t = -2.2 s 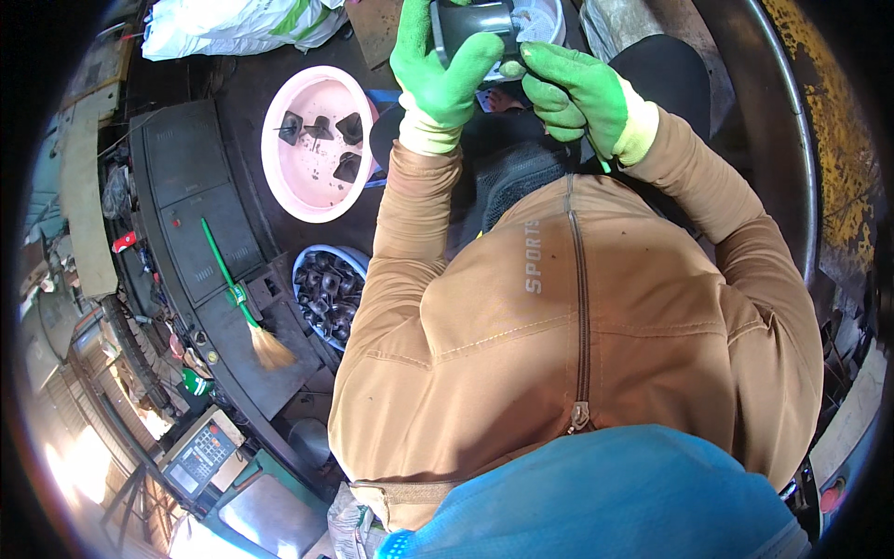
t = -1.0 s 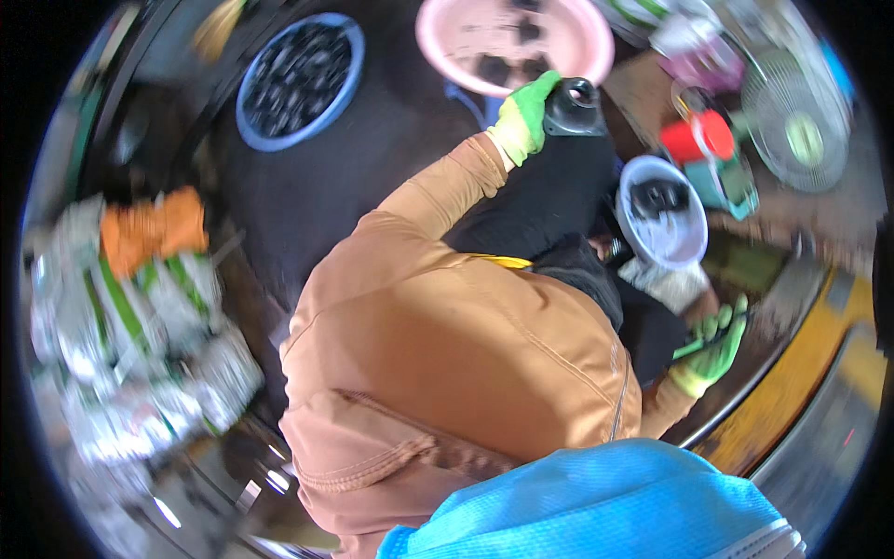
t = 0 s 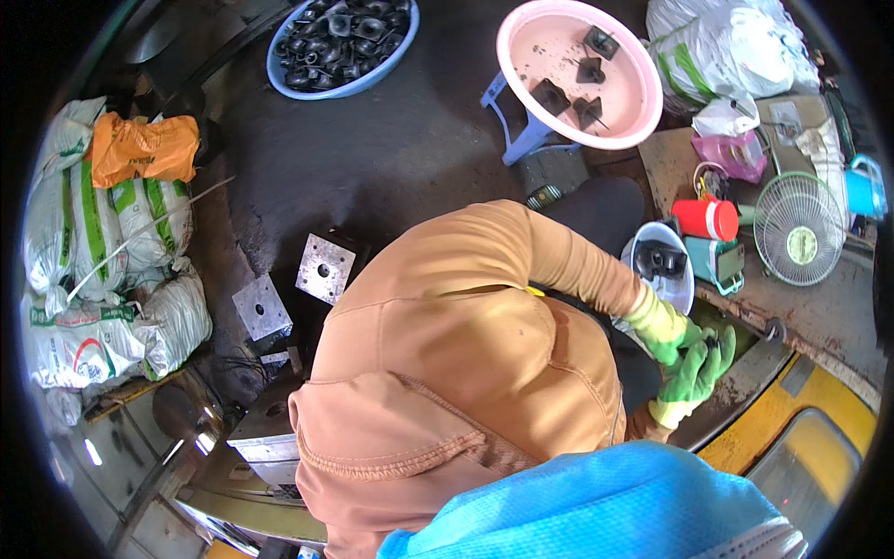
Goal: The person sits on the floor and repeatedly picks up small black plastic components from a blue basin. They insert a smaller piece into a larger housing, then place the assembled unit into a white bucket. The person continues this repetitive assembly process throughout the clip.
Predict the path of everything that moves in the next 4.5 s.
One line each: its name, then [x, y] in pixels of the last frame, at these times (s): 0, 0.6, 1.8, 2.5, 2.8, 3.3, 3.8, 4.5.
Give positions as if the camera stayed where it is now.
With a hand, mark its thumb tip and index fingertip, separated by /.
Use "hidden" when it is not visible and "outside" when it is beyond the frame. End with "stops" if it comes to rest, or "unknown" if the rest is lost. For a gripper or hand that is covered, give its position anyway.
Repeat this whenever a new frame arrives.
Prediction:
green-handled trimming knife: [700, 340] [656, 259] [748, 493] [770, 447] [768, 447] [767, 449] [793, 449] [762, 237]
yellow sliding machine door with window: [796, 475] [753, 532] [795, 514] [805, 467] [804, 464] [809, 457] [804, 431] [792, 464]
black plastic flanged housing: hidden hidden hidden hidden hidden outside [774, 498] [779, 309]
left hand: [669, 375]/[684, 359] [662, 270]/[656, 283] [733, 510]/[747, 505] [764, 463]/[766, 457] [758, 466]/[764, 457] [758, 466]/[761, 461] [781, 472]/[775, 474] [766, 268]/[764, 265]
right hand: [701, 349]/[710, 331] outside outside outside outside outside [747, 511]/[757, 497] [757, 497]/[754, 504]

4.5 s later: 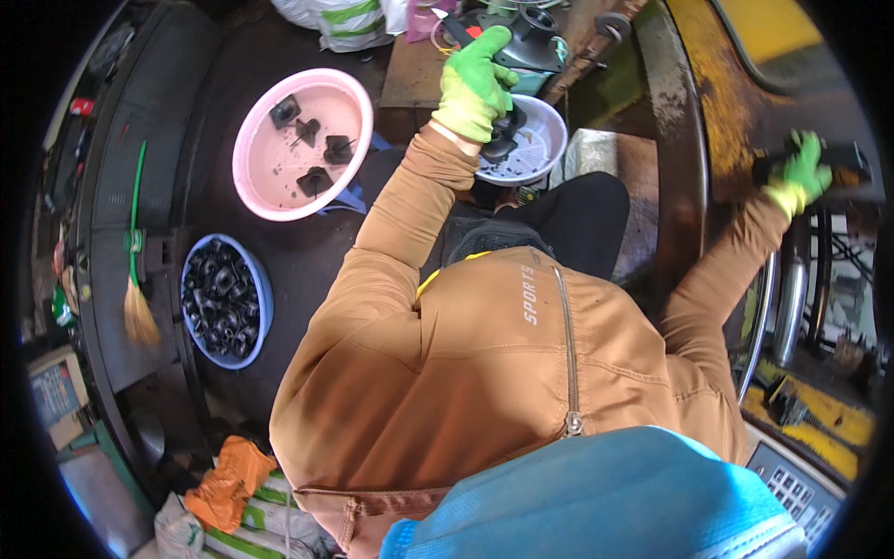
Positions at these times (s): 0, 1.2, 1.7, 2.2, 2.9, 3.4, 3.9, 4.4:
green-handled trimming knife: [460, 34] hidden [464, 169] [460, 174] [453, 173] [453, 174] [453, 181] [461, 169]
yellow sliding machine door with window: [782, 70] [840, 211] stops
black plastic flanged housing: [529, 42] [332, 135] stops
left hand: [495, 38]/[501, 34] [457, 85]/[470, 88] [482, 177]/[481, 187] [471, 178]/[472, 183] [471, 179]/[470, 184] [469, 180]/[469, 184] [469, 179]/[470, 184] [462, 167]/[465, 172]
right hand: [805, 134]/[812, 141] [827, 249]/[837, 255] [825, 278]/[833, 282] [818, 296]/[829, 291] [815, 299]/[834, 313] [814, 296]/[834, 310] [816, 298]/[834, 310] [822, 303]/[834, 316]

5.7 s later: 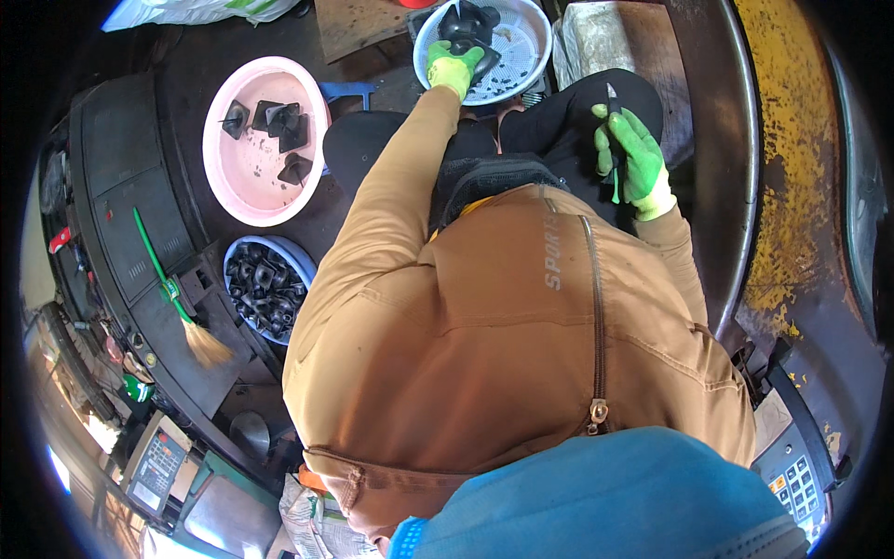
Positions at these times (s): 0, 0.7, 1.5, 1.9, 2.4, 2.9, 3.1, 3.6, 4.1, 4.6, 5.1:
green-handled trimming knife: [615, 137] [605, 74] hidden hidden hidden hidden hidden hidden hidden hidden hidden
black plastic flanged housing: [475, 56] [512, 84] [581, 122] [576, 145] [584, 80] [573, 106] [565, 109] [556, 160] [583, 91] [576, 149] [574, 138]
left hand: [482, 55]/[447, 46] [543, 100]/[536, 50] [622, 153]/[606, 87] [590, 192]/[610, 135] [609, 126]/[599, 40] [609, 142]/[597, 66] [595, 147]/[595, 81] [554, 210]/[601, 159] [620, 122]/[596, 45] [589, 188]/[617, 135] [569, 176]/[617, 112]
right hand: [615, 116]/[594, 112] [605, 77]/[587, 62] [538, 118]/[534, 76] [550, 173]/[534, 114] [553, 100]/[558, 53] [551, 130]/[545, 72] [545, 154]/[536, 93] [539, 157]/[522, 112] [554, 94]/[564, 46] [545, 176]/[532, 119] [538, 157]/[545, 79]

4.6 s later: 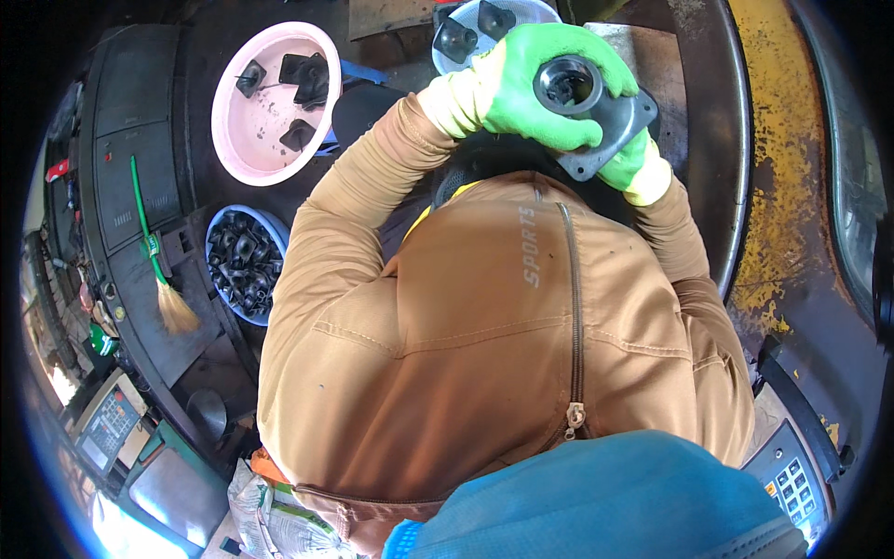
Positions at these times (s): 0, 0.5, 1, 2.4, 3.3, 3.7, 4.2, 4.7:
black plastic flanged housing: [580, 98] [579, 89] [595, 67] [593, 53] [561, 140] [586, 56] [575, 140] [532, 40]
left hand: [589, 139]/[617, 94] [571, 125]/[618, 77] [626, 92]/[606, 37] [623, 84]/[599, 21] [530, 180]/[613, 142] [617, 92]/[600, 30] [566, 186]/[610, 144] [551, 64]/[549, 18]
right hand: [545, 142]/[540, 84] [541, 123]/[556, 55] [568, 72]/[574, 40] [573, 67]/[589, 32] [528, 165]/[523, 87] [556, 62]/[563, 27] [558, 167]/[539, 134] [602, 44]/[608, 27]

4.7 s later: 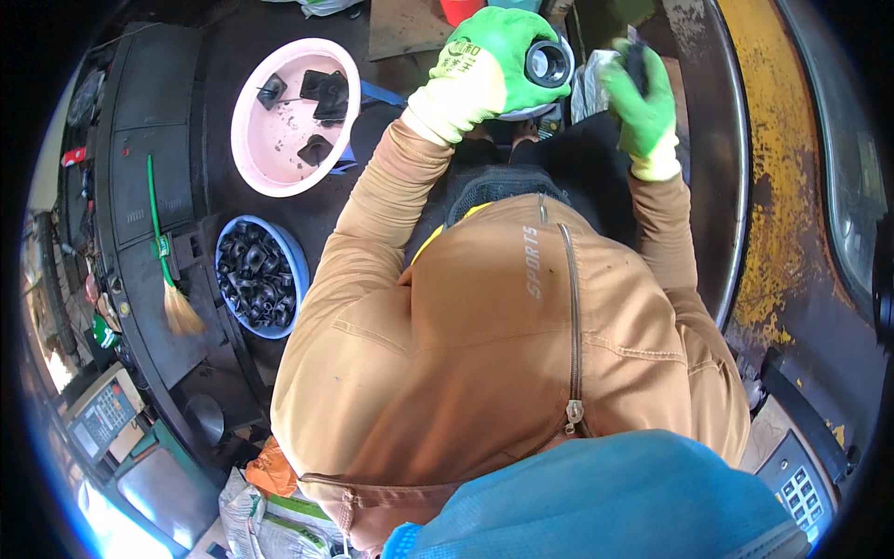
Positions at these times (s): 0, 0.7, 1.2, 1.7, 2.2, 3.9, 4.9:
green-handled trimming knife: [636, 64] [572, 75] [567, 79] [569, 74] [556, 69] [589, 70] [558, 88]
black plastic flanged housing: [542, 66] [537, 79] [544, 89] [552, 76] [548, 54] [524, 66] [541, 84]
left hand: [559, 88]/[558, 45] [553, 101]/[540, 74] [559, 113]/[558, 84] [564, 85]/[562, 60] [544, 59]/[555, 26] [544, 89]/[547, 41] [547, 94]/[550, 69]
right hand: [606, 69]/[612, 53] [585, 91]/[575, 65] [577, 97]/[565, 72] [572, 94]/[570, 72] [550, 93]/[547, 70] [592, 82]/[581, 69] [557, 101]/[554, 84]

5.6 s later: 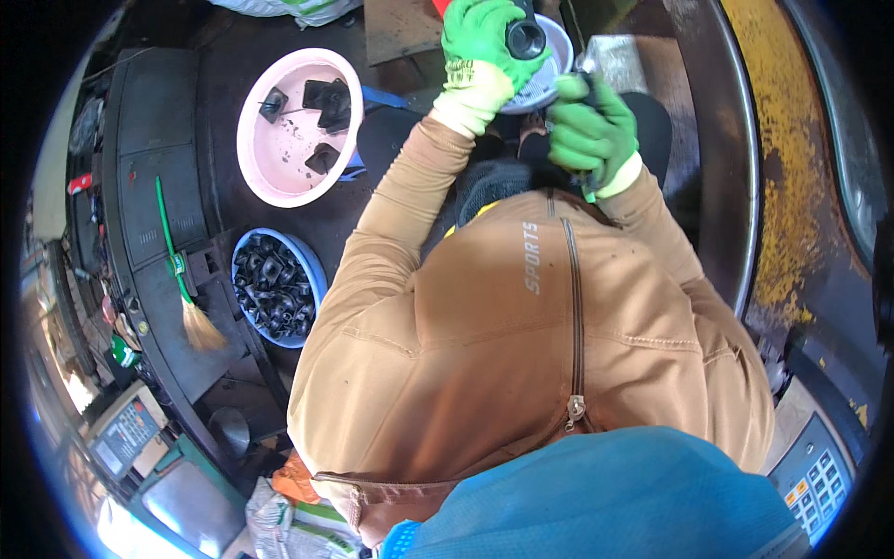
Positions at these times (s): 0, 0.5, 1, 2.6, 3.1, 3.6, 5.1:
green-handled trimming knife: [585, 98] [586, 115] hidden [596, 123] [589, 111] [586, 115] [579, 119]
black plastic flanged housing: [521, 35] [467, 30] [294, 204] hidden hidden hidden hidden
left hand: [534, 44]/[521, 8] [503, 40]/[473, 14] [315, 191]/[279, 205] [383, 208]/[384, 206] [443, 76]/[449, 68] [476, 75]/[464, 49] [478, 54]/[478, 53]
right hand: [595, 74]/[576, 98] [595, 83]/[576, 92] [574, 103]/[571, 107] [588, 90]/[583, 92] [600, 86]/[583, 87] [592, 90]/[579, 90] [573, 88]/[568, 88]

